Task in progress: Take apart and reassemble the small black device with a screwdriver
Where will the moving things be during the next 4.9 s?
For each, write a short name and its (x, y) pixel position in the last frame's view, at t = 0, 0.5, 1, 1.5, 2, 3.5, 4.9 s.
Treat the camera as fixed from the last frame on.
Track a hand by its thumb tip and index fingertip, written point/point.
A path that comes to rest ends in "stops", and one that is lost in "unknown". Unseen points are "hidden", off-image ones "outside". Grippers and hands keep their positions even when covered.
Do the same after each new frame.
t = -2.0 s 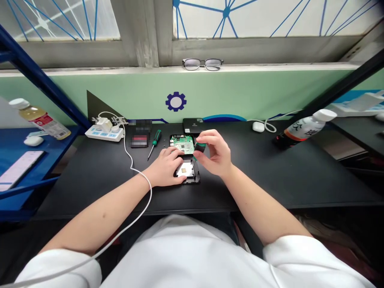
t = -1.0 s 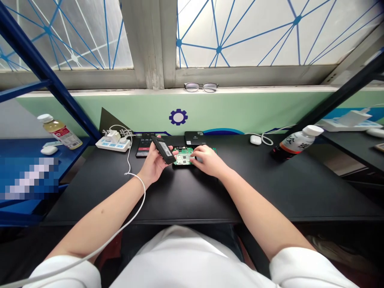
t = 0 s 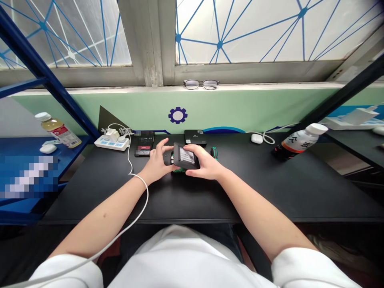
black device cover with white label: (185, 158) (185, 158) (183, 160) (183, 162) (183, 162) (183, 162) (182, 164)
left hand: (179, 168)/(168, 141) (170, 156)/(170, 152) (174, 171)/(176, 154) (174, 175)/(176, 153) (175, 177)/(175, 153) (176, 173)/(173, 152) (169, 163)/(171, 154)
right hand: (185, 174)/(182, 148) (185, 172)/(180, 151) stops

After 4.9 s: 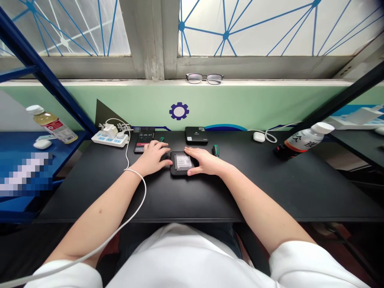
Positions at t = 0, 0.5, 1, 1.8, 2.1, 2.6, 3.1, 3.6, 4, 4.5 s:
left hand: (170, 160)/(172, 152) (165, 152)/(168, 156) (167, 150)/(168, 153) (172, 157)/(173, 158) (166, 152)/(171, 151) (166, 153)/(167, 156) (166, 151)/(167, 153) (168, 153)/(168, 156) (166, 156)/(170, 159) (174, 167)/(175, 172)
right hand: (186, 176)/(181, 150) (184, 179)/(180, 152) (184, 179)/(180, 153) (183, 178)/(180, 152) (183, 177)/(179, 152) (183, 177)/(180, 152) (184, 175)/(180, 152) (187, 148)/(184, 147) (168, 148)/(165, 149) (177, 146)/(176, 149)

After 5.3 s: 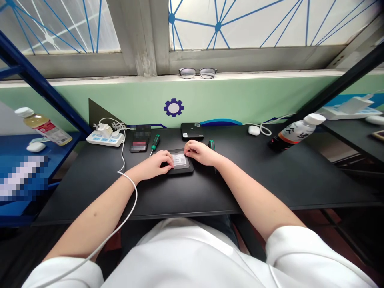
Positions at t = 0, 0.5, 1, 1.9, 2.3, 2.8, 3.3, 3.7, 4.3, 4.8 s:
green and black screwdriver: (212, 147) (212, 147) (212, 154) (173, 147) (167, 153) (171, 152) (171, 154) (172, 151) (169, 154) (173, 150)
left hand: (171, 167)/(172, 170) (172, 167)/(171, 170) (170, 161)/(171, 165) (175, 177)/(174, 154) (174, 176)/(175, 158) (175, 177)/(176, 155) stops
right hand: (186, 153)/(185, 156) (196, 142)/(193, 143) (208, 134)/(206, 133) (177, 145)/(173, 133) (171, 156)/(166, 143) (172, 153)/(178, 147) (183, 144)/(173, 141) (171, 151)/(178, 146) (176, 149)/(170, 145) (172, 150)/(178, 138)

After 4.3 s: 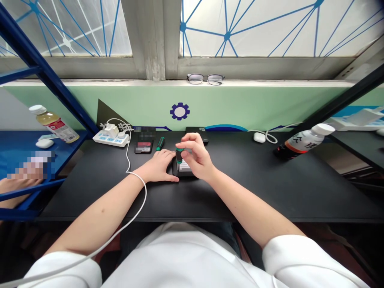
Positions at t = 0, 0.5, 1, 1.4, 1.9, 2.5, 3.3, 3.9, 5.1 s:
green and black screwdriver: (179, 157) (184, 153) (182, 139) (183, 142) (179, 140) (179, 142) (181, 139) (179, 142) (200, 143)
right hand: (183, 152)/(176, 147) (178, 153)/(184, 141) (176, 138)/(181, 128) (177, 139)/(177, 132) (174, 139)/(175, 131) (174, 138)/(179, 137) (176, 136)/(181, 134) (183, 135)/(174, 133) (194, 143)/(197, 133)

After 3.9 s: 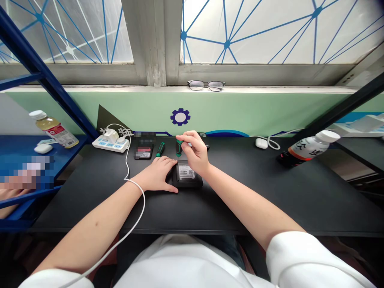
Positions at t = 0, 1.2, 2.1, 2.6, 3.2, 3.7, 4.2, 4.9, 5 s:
green and black screwdriver: (179, 149) (204, 150) stops
right hand: (184, 142)/(175, 140) (195, 150)/(199, 140) (201, 145)/(206, 143) (209, 143)/(201, 137) (204, 146)/(200, 140) (208, 145)/(202, 138) (199, 147)/(203, 143) (207, 145)/(200, 139) (206, 145)/(200, 140)

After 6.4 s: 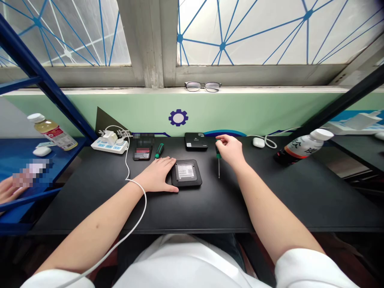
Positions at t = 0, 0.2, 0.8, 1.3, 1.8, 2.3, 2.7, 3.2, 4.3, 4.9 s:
black device body with circuit board: (187, 178) (187, 178) (185, 176) (179, 167) (178, 170) (175, 155) (172, 146) (174, 142) stops
closed black box device: (196, 142) (196, 142) (196, 142) (196, 142) (196, 142) (196, 142) (196, 142) (196, 140) (187, 155) (187, 163)
left hand: (178, 191)/(177, 160) (179, 189)/(176, 159) (179, 188)/(176, 159) (184, 187)/(182, 163) (163, 162)/(165, 160) (166, 160)/(168, 158) (172, 165)/(173, 154) (174, 165)/(173, 153) (178, 164)/(175, 151) (175, 163)/(172, 152)
right hand: (218, 142)/(215, 139) (218, 146)/(215, 145) (186, 162)/(191, 164) (175, 181)/(176, 150) (180, 186)/(175, 167) (181, 163)/(175, 153) (179, 158)/(178, 148) (185, 153)/(188, 142) (185, 173)/(185, 155) (183, 176)/(182, 153)

